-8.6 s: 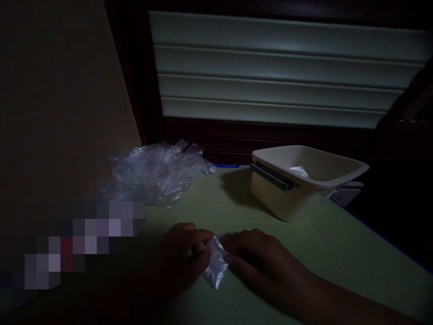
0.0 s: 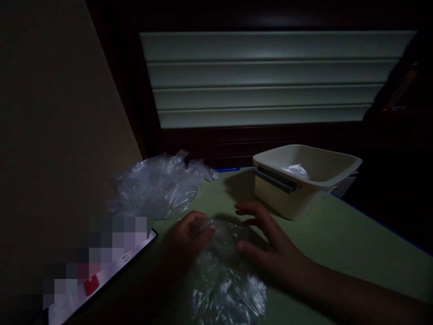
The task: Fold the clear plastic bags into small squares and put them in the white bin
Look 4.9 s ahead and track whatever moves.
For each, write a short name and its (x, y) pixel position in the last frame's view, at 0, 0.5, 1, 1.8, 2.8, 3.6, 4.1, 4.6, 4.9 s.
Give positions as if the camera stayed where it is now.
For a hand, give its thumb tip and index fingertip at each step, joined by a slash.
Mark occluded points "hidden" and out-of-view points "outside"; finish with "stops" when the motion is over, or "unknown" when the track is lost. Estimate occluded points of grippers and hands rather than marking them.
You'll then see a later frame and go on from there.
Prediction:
clear plastic bag with handles: (227, 273) (235, 263) (232, 272) (237, 271) (224, 252) (235, 255) (229, 256) (234, 261) (231, 257)
right hand: (236, 243)/(236, 211) (248, 210)/(249, 204) (244, 214)/(246, 197) (238, 244)/(233, 222) (234, 285)/(224, 257) (244, 238)/(254, 248) outside/(246, 311) (238, 256)/(227, 242) (239, 252)/(225, 232)

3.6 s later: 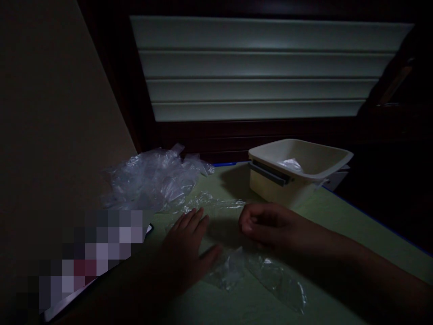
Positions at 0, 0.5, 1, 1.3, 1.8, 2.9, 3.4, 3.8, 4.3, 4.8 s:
clear plastic bag with handles: (229, 246) (223, 247) (228, 251) (225, 248) (231, 247) (234, 246) (241, 271) (237, 259) (227, 249) (223, 242)
left hand: (217, 245)/(209, 220) (210, 237)/(210, 220) (218, 249)/(209, 218) (209, 238)/(209, 217) (222, 265)/(223, 229) (216, 260)/(217, 223) (220, 269)/(225, 237) (219, 264)/(216, 224) (213, 244)/(206, 215) (202, 231)/(193, 207)
right hand: (237, 228)/(247, 238) outside/(238, 296) (231, 246)/(222, 234) (233, 243)/(220, 224) (240, 226)/(226, 218) (242, 215)/(245, 217) (231, 224)/(221, 219) (231, 226)/(228, 203) (228, 235)/(221, 209) (234, 228)/(230, 196)

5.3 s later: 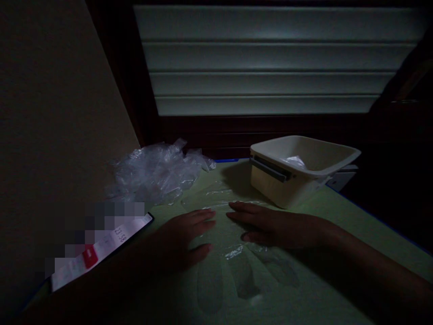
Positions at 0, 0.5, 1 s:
right hand: (244, 242)/(227, 215) (248, 277)/(239, 279) (267, 250)/(243, 255)

